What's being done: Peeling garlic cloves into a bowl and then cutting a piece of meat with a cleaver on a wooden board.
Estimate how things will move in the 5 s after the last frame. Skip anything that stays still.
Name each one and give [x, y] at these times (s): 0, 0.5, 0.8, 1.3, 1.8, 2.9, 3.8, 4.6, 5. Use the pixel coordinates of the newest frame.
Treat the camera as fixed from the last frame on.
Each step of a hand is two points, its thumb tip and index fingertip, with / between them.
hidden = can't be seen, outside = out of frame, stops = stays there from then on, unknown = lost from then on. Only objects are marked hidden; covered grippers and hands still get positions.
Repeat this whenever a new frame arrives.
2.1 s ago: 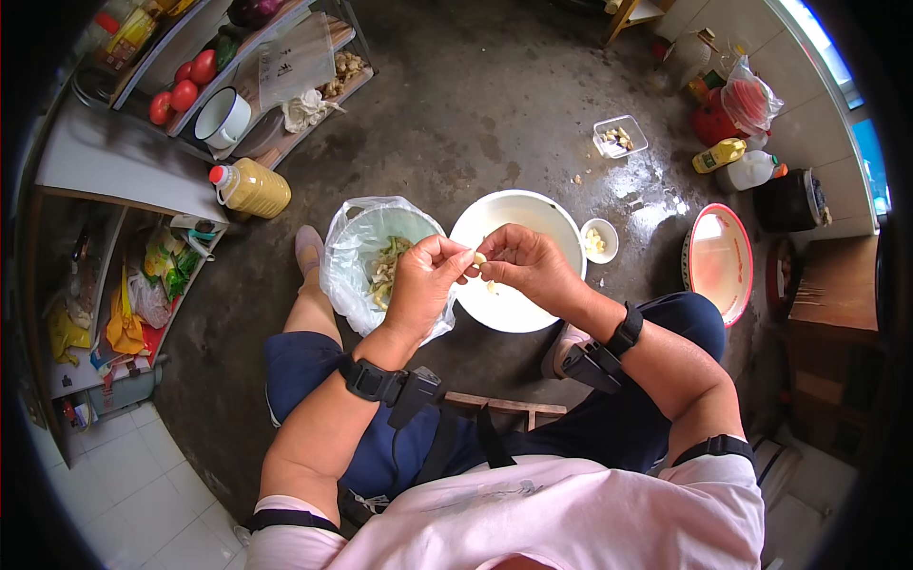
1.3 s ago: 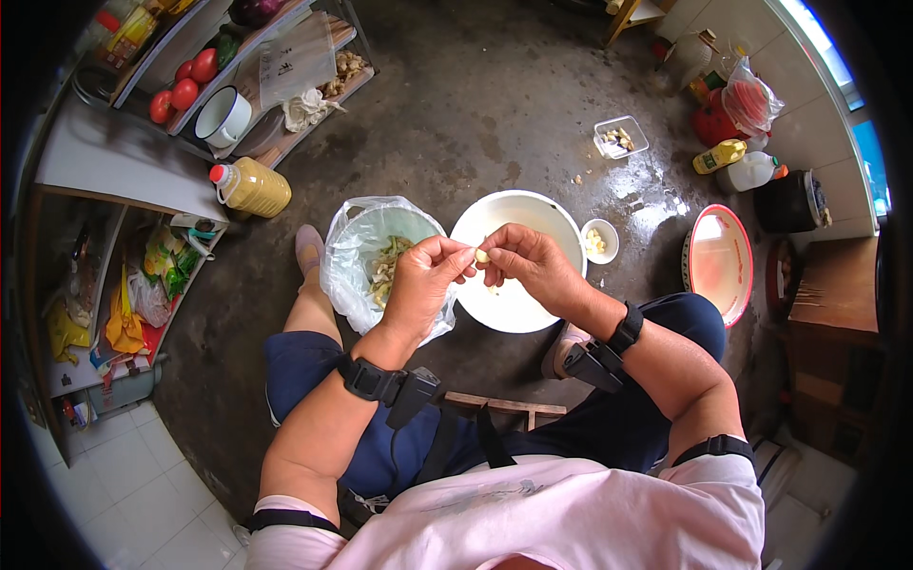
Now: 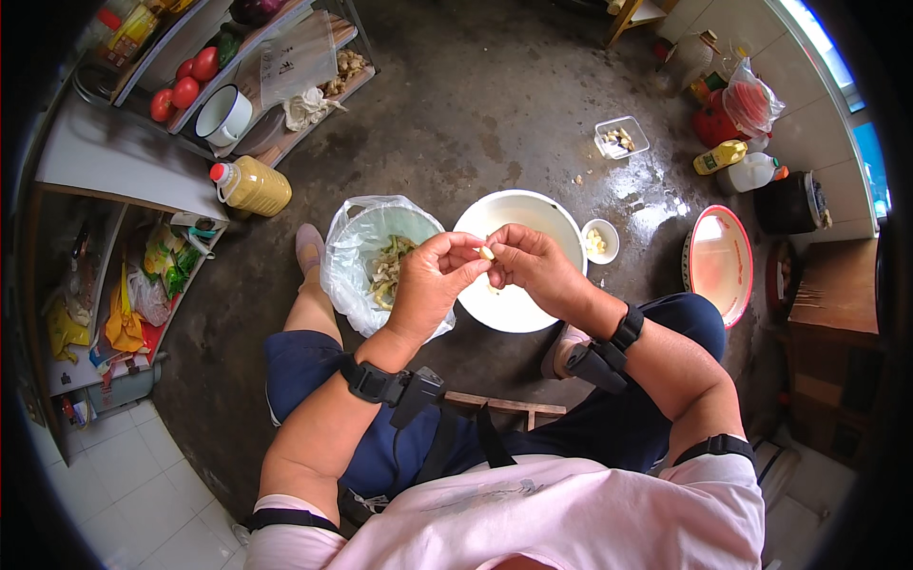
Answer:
left hand: [486, 262]/[483, 248] [490, 264]/[488, 251] [486, 263]/[483, 252] [480, 264]/[481, 253] [482, 265]/[482, 256] [479, 263]/[476, 254] [473, 252]/[476, 245] stops

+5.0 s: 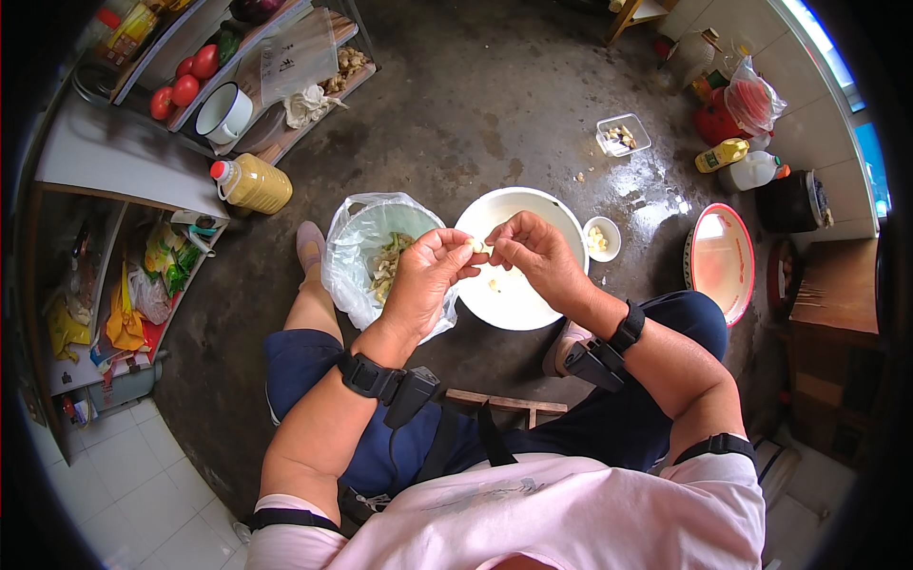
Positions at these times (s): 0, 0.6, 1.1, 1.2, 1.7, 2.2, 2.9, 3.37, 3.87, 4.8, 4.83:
left hand: [470, 247]/[471, 240] [474, 251]/[479, 239] [476, 253]/[482, 241] [476, 254]/[482, 241] [477, 254]/[485, 240] [474, 251]/[483, 239] [468, 248]/[472, 244] [466, 247]/[469, 250] [466, 247]/[472, 250] [477, 253]/[476, 257] [477, 253]/[476, 258]
right hand: [498, 240]/[502, 245] [486, 259]/[490, 249] [489, 257]/[494, 252] [488, 257]/[493, 252] [488, 257]/[490, 249] [490, 261]/[489, 247] [496, 245]/[487, 251] [482, 265]/[486, 252] stops

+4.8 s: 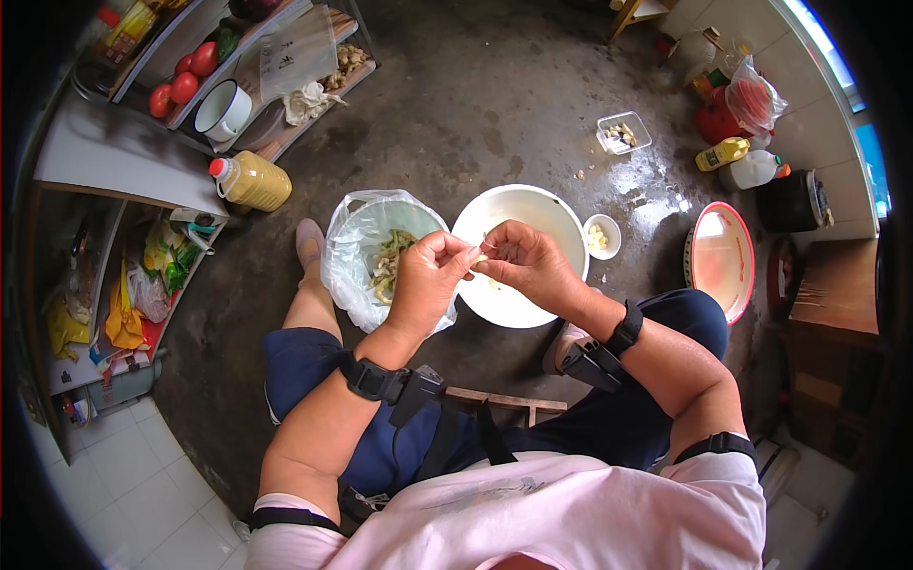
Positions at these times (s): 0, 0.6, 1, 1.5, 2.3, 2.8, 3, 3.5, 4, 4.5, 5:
right hand: [480, 265]/[486, 253] [479, 267]/[484, 255] [482, 261]/[485, 249] [485, 258]/[489, 250] [491, 249]/[495, 250] [497, 241]/[503, 247] [500, 234]/[502, 244] [493, 244]/[496, 251] [497, 240]/[500, 248] [486, 255]/[495, 250] [489, 255]/[495, 247]

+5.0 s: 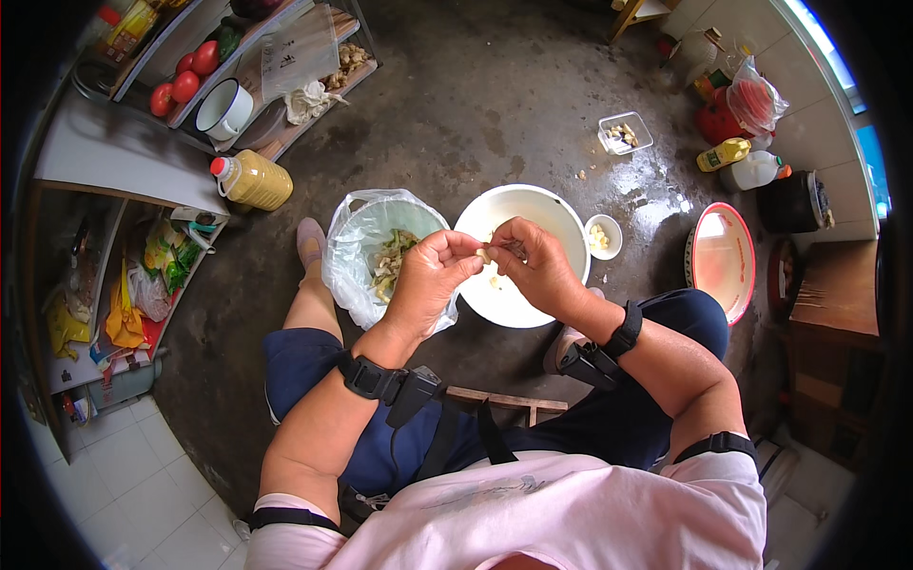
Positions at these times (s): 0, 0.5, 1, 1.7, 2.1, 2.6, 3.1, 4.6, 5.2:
left hand: [481, 260]/[480, 245] [473, 252]/[474, 247] [473, 250]/[474, 249] [473, 248]/[472, 231] stops
right hand: [491, 254]/[497, 247] [489, 255]/[493, 253] [480, 272]/[490, 257] [485, 263]/[496, 256] [486, 260]/[493, 255] [487, 257]/[492, 257] [494, 251]/[495, 253] stops

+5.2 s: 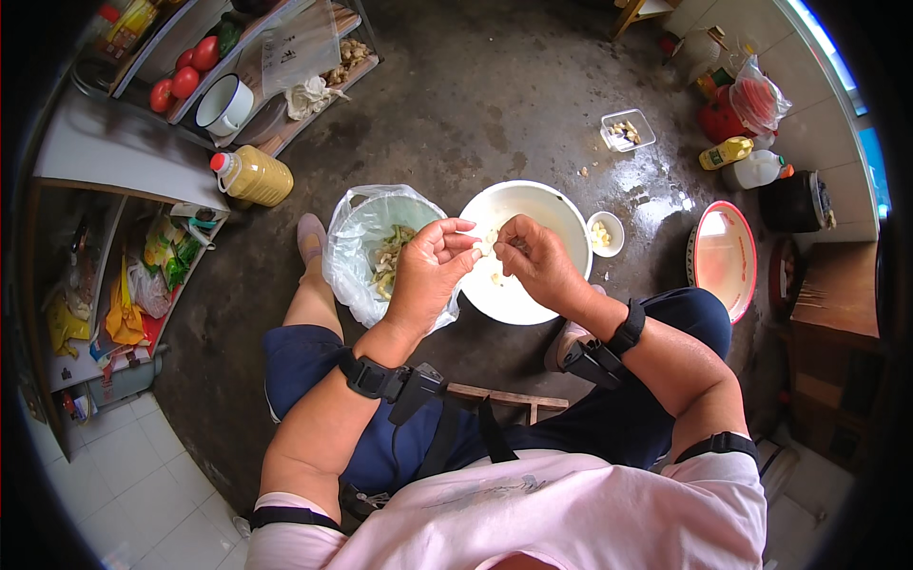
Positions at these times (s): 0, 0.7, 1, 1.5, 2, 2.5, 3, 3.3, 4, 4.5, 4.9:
pale garlic clove: [479, 248] [480, 250] [480, 242] [382, 187] [277, 206] [295, 204] [337, 204] [356, 205] [390, 219] [446, 255] [471, 256]
left hand: [480, 254]/[475, 226] [472, 249]/[479, 238] [469, 244]/[477, 234] [380, 199]/[381, 185] [280, 213]/[275, 196] [298, 210]/[298, 196] [341, 207]/[340, 193] [358, 212]/[356, 198] [393, 224]/[389, 210] [444, 255]/[441, 251] [454, 260]/[444, 243]
right hand: [497, 248]/[504, 249] [510, 230]/[512, 234] [509, 236]/[494, 232] [485, 264]/[492, 266] [392, 257]/[387, 255] [437, 275]/[426, 259] [468, 296]/[467, 281] [432, 286]/[436, 277] [436, 281]/[433, 266] [440, 275]/[447, 246] [481, 263]/[482, 258]

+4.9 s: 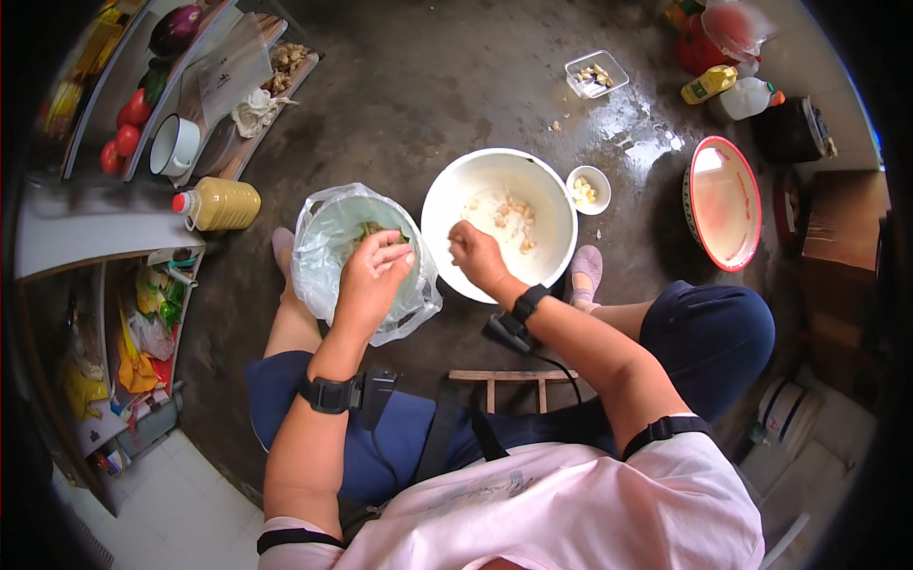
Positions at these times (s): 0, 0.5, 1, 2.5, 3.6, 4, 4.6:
pale garlic clove: [434, 246] [464, 238] [485, 232] hidden hidden hidden hidden
whitish garlic clove: hidden hidden hidden hidden [488, 237] [478, 207] [469, 208]
left hand: [411, 258]/[402, 239] [414, 268]/[411, 255] [419, 264]/[417, 254] [424, 263]/[422, 253] [424, 266]/[424, 253] [459, 246]/[452, 221] [467, 219]/[464, 199]
right hand: [454, 247]/[455, 242] [496, 261]/[493, 262] [489, 228]/[480, 231] [550, 199]/[549, 197] [493, 240]/[491, 240] [481, 207]/[475, 206] [482, 206]/[477, 210]

